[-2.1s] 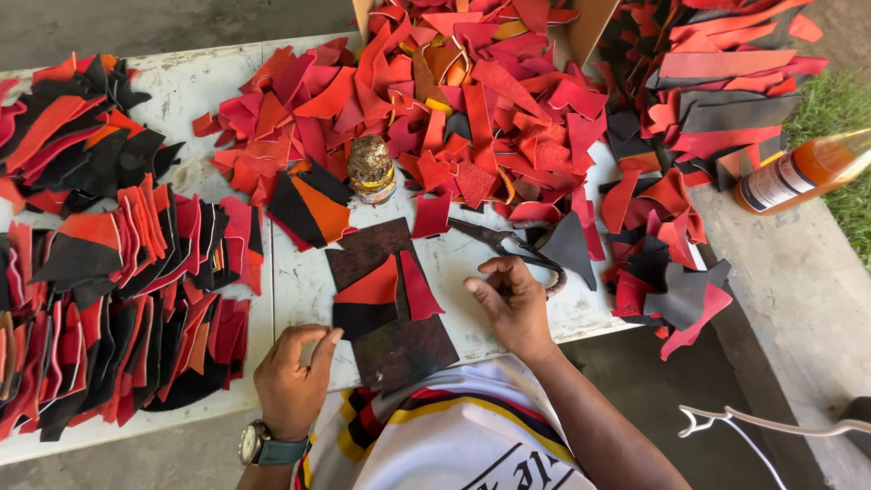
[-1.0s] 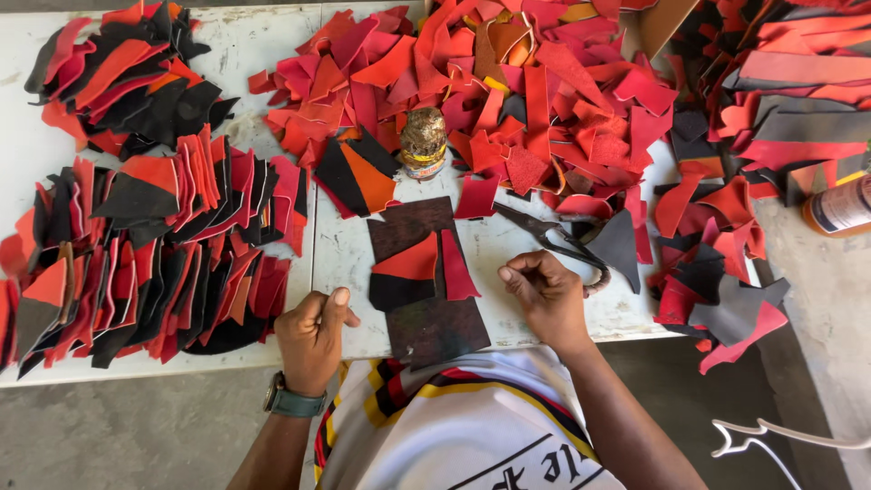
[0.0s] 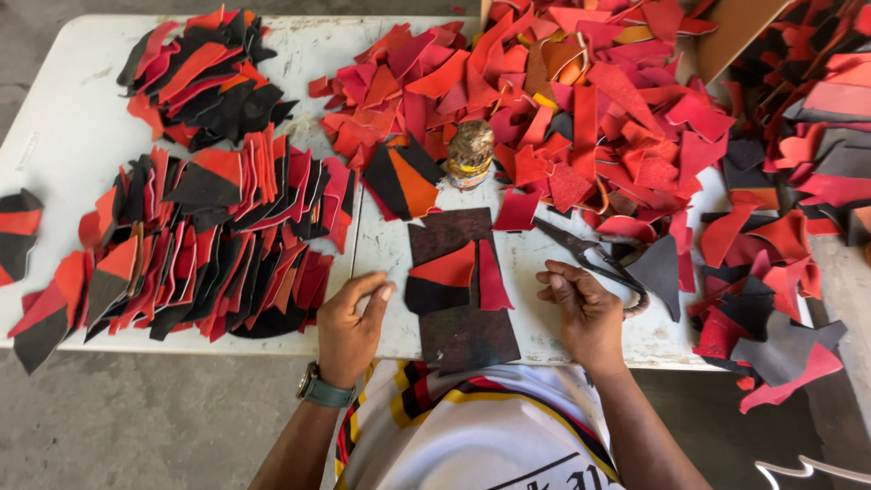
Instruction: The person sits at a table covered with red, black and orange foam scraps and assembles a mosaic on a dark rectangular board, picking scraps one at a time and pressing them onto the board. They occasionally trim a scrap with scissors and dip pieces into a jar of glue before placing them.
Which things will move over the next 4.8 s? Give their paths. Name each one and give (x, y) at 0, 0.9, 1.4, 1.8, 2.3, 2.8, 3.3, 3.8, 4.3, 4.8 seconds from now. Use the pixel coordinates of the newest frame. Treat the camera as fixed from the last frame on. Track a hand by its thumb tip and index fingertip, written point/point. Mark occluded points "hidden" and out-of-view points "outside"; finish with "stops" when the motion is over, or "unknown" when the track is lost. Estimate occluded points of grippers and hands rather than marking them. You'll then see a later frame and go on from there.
red and black joined foam piece: (441, 279) (447, 265) (408, 191) outside outside outside hidden hidden hidden hidden
tapered crimson foam scrap: (491, 280) (486, 260) (532, 214) outside outside outside hidden hidden hidden hidden
orange and black joined foam piece: (400, 184) (400, 184) (400, 184) (400, 184) (400, 184) (400, 184) (400, 184) (400, 184) (401, 173) (380, 158)
dark rectangular board: (463, 293) (463, 293) (463, 293) (463, 293) (463, 293) (463, 293) (463, 293) (491, 280) (487, 281) (485, 286)
left hand: (389, 293)/(384, 280) (441, 276)/(423, 254) (395, 195)/(401, 168) outside outside outside (353, 61)/(340, 45) (390, 174)/(416, 125) (381, 191)/(401, 143) (372, 144)/(369, 131)
right hand: (553, 283)/(548, 271) (490, 289)/(505, 278) (556, 250)/(564, 227) outside outside outside (495, 251)/(489, 223) (493, 358)/(481, 322) (491, 385)/(468, 321) (512, 388)/(473, 330)

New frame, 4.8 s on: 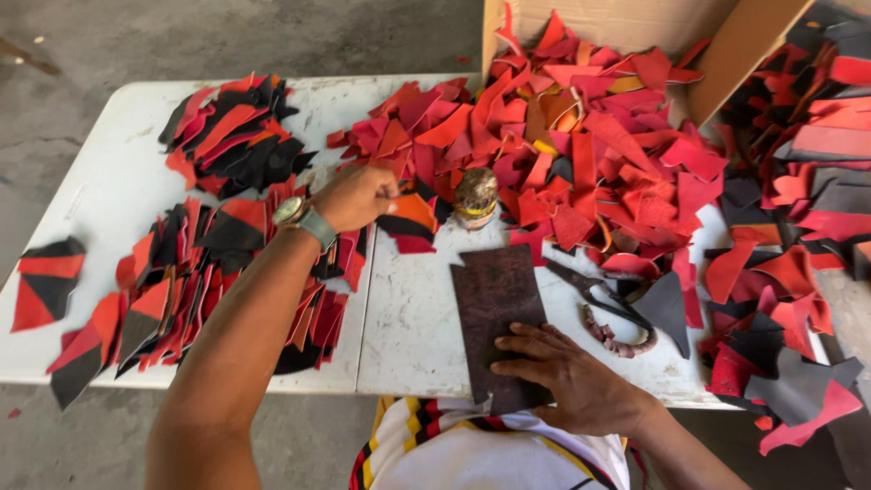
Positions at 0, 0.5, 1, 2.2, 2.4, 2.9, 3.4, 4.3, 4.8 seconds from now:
orange and black joined foam piece: (407, 216) (424, 257) (459, 291) (510, 323) (477, 357) (506, 319) stops
left hand: (400, 205)/(397, 194) (408, 250)/(420, 234) (380, 280)/(416, 246) (504, 306)/(504, 295) (462, 309)/(451, 299) (485, 309)/(488, 297) (488, 305)/(493, 292) stops
right hand: (531, 420)/(493, 366) (463, 303)/(473, 260) (487, 290)/(493, 282) (553, 401)/(559, 340) (553, 396)/(565, 345) (553, 406)/(551, 364) (551, 402)/(551, 360) (550, 401)/(547, 339) (550, 397)/(551, 356)

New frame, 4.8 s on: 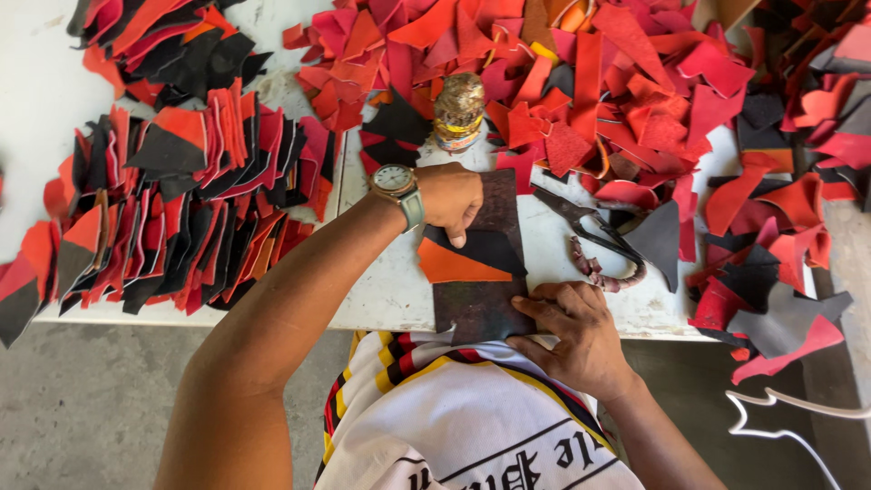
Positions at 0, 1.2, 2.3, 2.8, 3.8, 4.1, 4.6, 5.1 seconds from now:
orange and black joined foam piece: (470, 257) (475, 241) (474, 236) (473, 236) (482, 229) (477, 234) (483, 229) (481, 225)
rectangular crimson foam strip: (685, 222) (685, 222) (685, 222) (685, 222) (671, 161) (728, 154) (567, 215) (584, 187)
black triangular foam scrap: (657, 241) (657, 241) (657, 241) (657, 241) (657, 241) (657, 241) (657, 241) (654, 208)
square crimson foam scrap: (516, 167) (516, 167) (516, 167) (533, 147) (570, 117) stops
left hand: (454, 244)/(458, 223) (460, 228)/(463, 209) (458, 225)/(459, 206) (458, 228)/(458, 208) (464, 218)/(464, 199) (461, 223)/(461, 204) (470, 219)/(470, 198) (469, 216)/(468, 197)
right hand: (512, 344)/(517, 301) (520, 323)/(525, 259) (539, 213)/(540, 197) (540, 147)/(554, 136) (685, 188)/(700, 175) (730, 158)/(736, 136) (571, 215)/(567, 204) (590, 184)/(595, 162)

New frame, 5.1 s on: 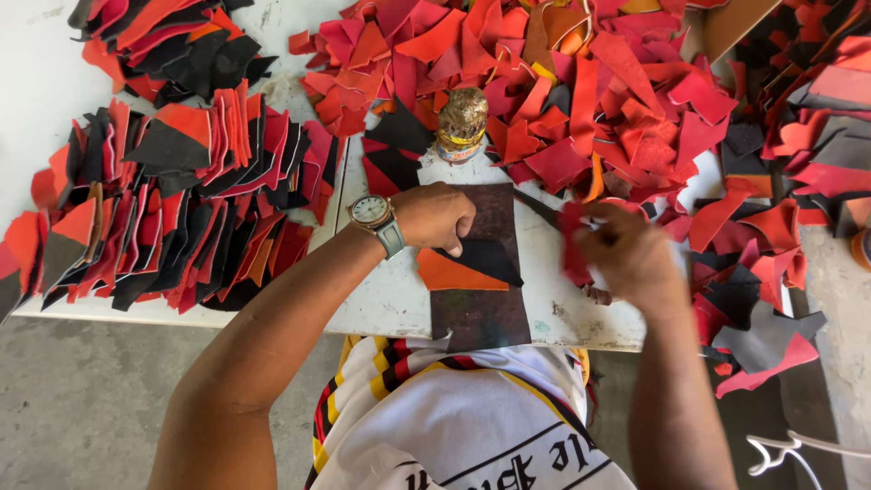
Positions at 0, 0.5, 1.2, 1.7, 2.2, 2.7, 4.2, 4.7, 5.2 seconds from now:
orange and black joined foam piece: (467, 267) (472, 266) (498, 277) (459, 264) (452, 263) (485, 258) (535, 257) (533, 261) (534, 264)
black scissors with wrapped handles: (548, 215) (548, 215) (625, 236) (652, 220) (713, 206) (607, 345) (603, 352) (596, 354) (590, 350)
rectangular crimson foam strip: (576, 242) (615, 203) stops
black triangular foam scrap: (648, 248) (643, 230) (673, 235) (635, 273) stops
left hand: (455, 255)/(454, 235) (457, 252)/(458, 232) (475, 234)/(474, 223) (411, 254)/(403, 246) (401, 231)/(380, 222) (493, 281)/(471, 239) (557, 271)/(575, 198) (552, 274)/(572, 206) (557, 278)/(581, 216)
right hand: (581, 233)/(587, 209) (615, 282)/(620, 247) (624, 255)/(618, 228) (674, 267)/(686, 222) (730, 222)/(736, 169) (593, 378)/(593, 350) (574, 363)/(587, 368) (560, 369)/(576, 371) (554, 355)/(570, 371)

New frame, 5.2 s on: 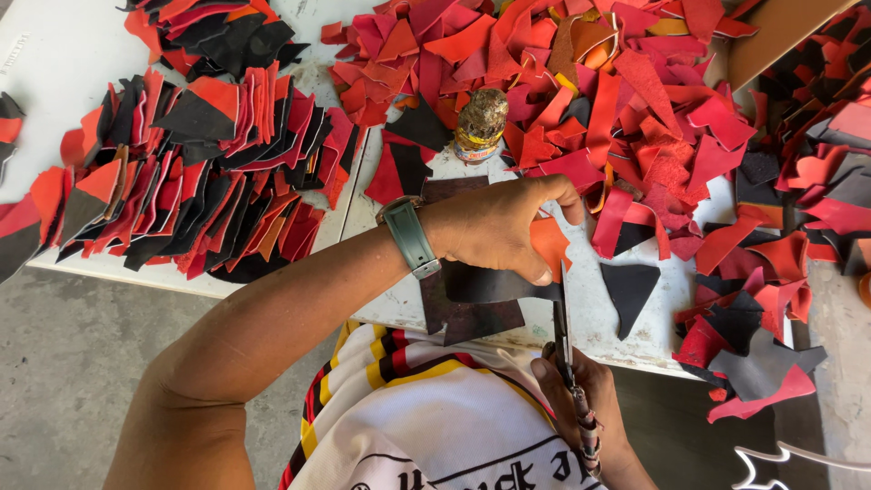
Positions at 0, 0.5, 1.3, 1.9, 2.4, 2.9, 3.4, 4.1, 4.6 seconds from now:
orange and black joined foam piece: (521, 267) (530, 277) (543, 305) (479, 304) (449, 230) (463, 232) (447, 239) (444, 249) (442, 245)
black scissors with wrapped handles: (568, 357) (581, 359) (590, 359) (605, 332) (638, 247) stops
left hand: (543, 283)/(572, 224) (553, 258)/(538, 252) (568, 285)/(539, 279) (497, 287)/(492, 280) (470, 212)/(467, 208) (485, 219)/(482, 211) (471, 232)/(476, 221) (465, 231)/(470, 209) (400, 217)/(402, 216)
right hand: (537, 363)/(551, 381) (544, 366)/(552, 379) (556, 362)/(563, 374) (574, 342)/(584, 360) (557, 263)/(575, 239) (533, 211)/(541, 204) (531, 366)/(536, 337) (480, 354)/(481, 302) (471, 343)/(483, 272)

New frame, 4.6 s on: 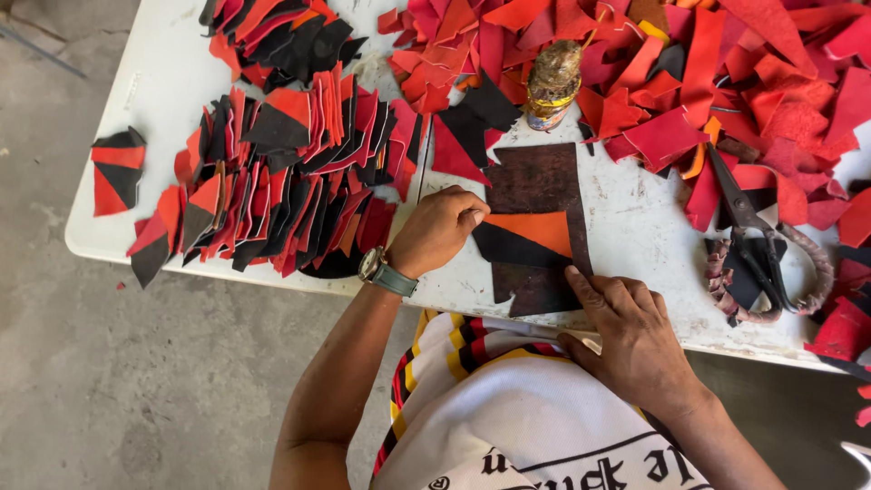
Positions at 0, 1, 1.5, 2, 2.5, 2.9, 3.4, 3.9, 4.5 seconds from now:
rectangular crimson foam strip: (706, 192) (706, 192) (706, 192) (706, 192) (693, 197) (634, 233) (584, 249) stops
left hand: (479, 213)/(481, 212) (568, 269)/(555, 237) (566, 272)/(553, 233) (566, 273)/(554, 242) (566, 271)/(554, 239) (566, 271)/(557, 239) (566, 271)/(570, 235) (564, 272)/(573, 239) (563, 269)/(573, 242)
right hand: (564, 341)/(573, 266) (579, 358)/(569, 316) (586, 356)/(576, 324) (720, 296)/(717, 285) (703, 196)/(696, 192) (643, 209)/(649, 203) (584, 224)/(599, 217) (591, 301)/(588, 271) (635, 298)/(621, 278)

